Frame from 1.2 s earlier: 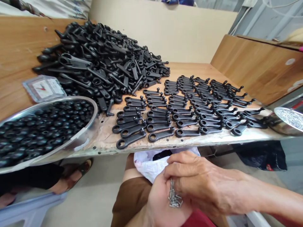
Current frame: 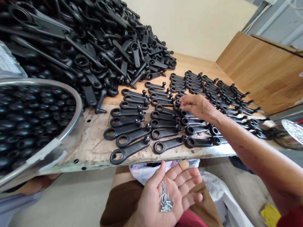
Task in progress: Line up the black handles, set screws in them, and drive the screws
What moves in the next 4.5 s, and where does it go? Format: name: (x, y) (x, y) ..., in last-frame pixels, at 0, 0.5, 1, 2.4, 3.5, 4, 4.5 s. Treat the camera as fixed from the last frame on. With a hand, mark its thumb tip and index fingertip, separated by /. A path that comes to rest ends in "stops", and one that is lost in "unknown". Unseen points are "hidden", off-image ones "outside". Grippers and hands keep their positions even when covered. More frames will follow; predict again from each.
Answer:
handful of small silver screws: (166, 201) (161, 197) (161, 193) (163, 189) (167, 166) (167, 185) (168, 213)
left hand: (167, 162)/(188, 165) (164, 159)/(184, 161) (164, 158)/(183, 160) (167, 157)/(187, 161) (171, 153)/(190, 157) unknown
right hand: (182, 108)/(184, 110) (182, 113)/(174, 112) (175, 107)/(174, 109) (178, 113)/(172, 118) (179, 106)/(177, 111) (171, 115)/(170, 119) (178, 113)/(171, 117)

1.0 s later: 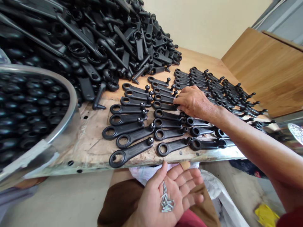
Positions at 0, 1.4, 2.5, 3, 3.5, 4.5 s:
handful of small silver screws: (166, 201) (168, 197) (172, 170) (173, 193) (175, 226) (173, 224)
left hand: (169, 162)/(190, 165) (172, 161)/(193, 165) (176, 156)/(196, 160) unknown
right hand: (180, 106)/(178, 108) (184, 112)/(176, 117) (185, 105)/(182, 110) (176, 114)/(174, 118) (185, 113)/(177, 116) (183, 113)/(176, 119)

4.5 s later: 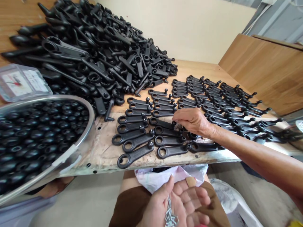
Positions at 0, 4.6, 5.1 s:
handful of small silver screws: (170, 216) hidden (162, 197)
right hand: (178, 119)/(173, 124) (171, 124)/(173, 125) (174, 117)/(175, 118)

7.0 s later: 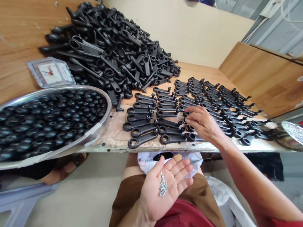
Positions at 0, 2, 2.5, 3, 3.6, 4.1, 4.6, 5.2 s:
handful of small silver screws: (163, 185) (181, 200) (171, 194) (167, 190) stops
left hand: (164, 157)/(181, 158) (179, 166)/(193, 169) (170, 163)/(185, 163) (166, 159)/(185, 160) stops
right hand: (187, 118)/(186, 124) (185, 188)/(182, 193) unknown

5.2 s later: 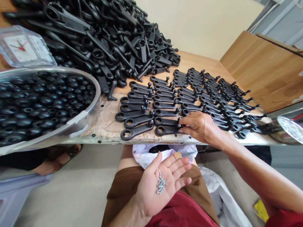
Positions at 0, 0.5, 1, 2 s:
handful of small silver screws: (160, 184) (166, 186) (193, 199) (198, 155)
left hand: (162, 152)/(181, 154) (163, 153)/(187, 155) (186, 160)/(211, 166) (197, 132)/(216, 139)
right hand: (180, 128)/(180, 128) (186, 134)/(183, 133) (198, 186)/(198, 189) (223, 119)/(220, 123)

